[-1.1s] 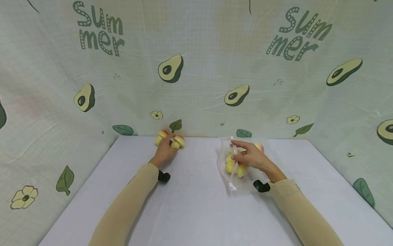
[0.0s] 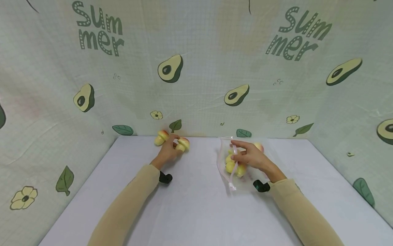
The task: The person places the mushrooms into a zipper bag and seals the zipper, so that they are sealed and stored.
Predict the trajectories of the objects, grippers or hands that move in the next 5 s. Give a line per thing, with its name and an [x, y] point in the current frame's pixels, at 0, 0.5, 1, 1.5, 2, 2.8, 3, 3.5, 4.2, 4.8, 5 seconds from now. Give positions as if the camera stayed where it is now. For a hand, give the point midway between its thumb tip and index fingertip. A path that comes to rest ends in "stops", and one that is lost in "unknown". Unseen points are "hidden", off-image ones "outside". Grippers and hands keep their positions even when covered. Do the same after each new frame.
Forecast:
yellow toy mushroom with red cap: [183, 145] [192, 149] [204, 157] [213, 162] [217, 165] [219, 167] [218, 167] [221, 169] [225, 170] stops
left hand: [180, 146] [189, 151] [202, 159] [211, 163] [215, 166] [217, 168] [216, 168] [219, 170] [224, 170] stops

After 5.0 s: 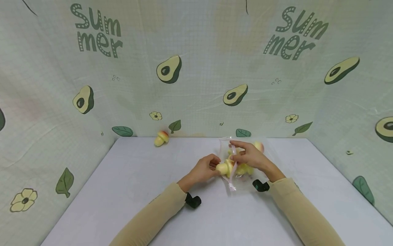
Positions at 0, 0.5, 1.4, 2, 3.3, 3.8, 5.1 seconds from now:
yellow toy mushroom with red cap: [226, 168] [228, 168] [232, 168] [233, 168] [241, 170] stops
left hand: [222, 169] [224, 170] [227, 169] [227, 169] [232, 169] [228, 169] [187, 157]

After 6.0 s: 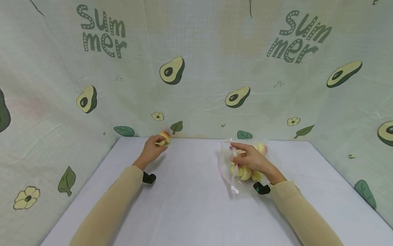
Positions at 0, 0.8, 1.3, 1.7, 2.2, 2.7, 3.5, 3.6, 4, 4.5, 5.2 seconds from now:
yellow toy mushroom with red cap: [163, 139] [164, 138] [164, 138] [166, 138] [166, 138] [174, 142] [179, 144] [179, 145] [183, 148] [187, 150] [203, 159]
left hand: [165, 144] [163, 139] [164, 140] [165, 138] [164, 138] [172, 143] [176, 145] [176, 146] [179, 149] [183, 151] [199, 161]

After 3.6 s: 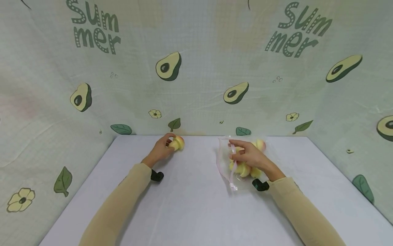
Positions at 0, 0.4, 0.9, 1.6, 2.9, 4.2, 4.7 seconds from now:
yellow toy mushroom with red cap: [177, 143] [180, 146] [185, 148] [201, 157] [223, 166] [227, 165] [229, 166]
left hand: [174, 144] [176, 147] [181, 149] [197, 159] [219, 168] [222, 165] [225, 167]

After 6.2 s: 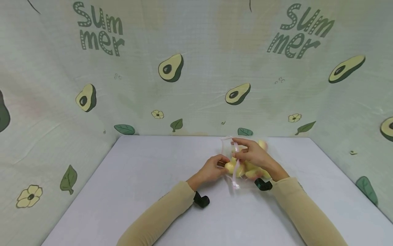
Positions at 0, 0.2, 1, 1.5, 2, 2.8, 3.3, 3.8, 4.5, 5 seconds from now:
yellow toy mushroom with red cap: [235, 168] [235, 168] [238, 168] [241, 168] stops
left hand: [230, 169] [231, 169] [231, 168] [233, 168] [234, 170] [230, 169] [226, 169] [226, 172] [227, 177] [227, 182]

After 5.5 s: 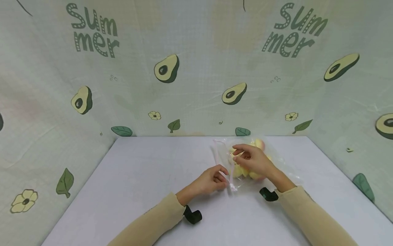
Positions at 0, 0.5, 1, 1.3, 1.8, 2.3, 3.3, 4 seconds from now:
left hand: [229, 183] [230, 184] [233, 191] [233, 191] [233, 189] [235, 186] stops
right hand: [235, 154] [238, 165] [241, 173] [242, 176] [242, 186] [243, 194] [242, 190] [240, 188]

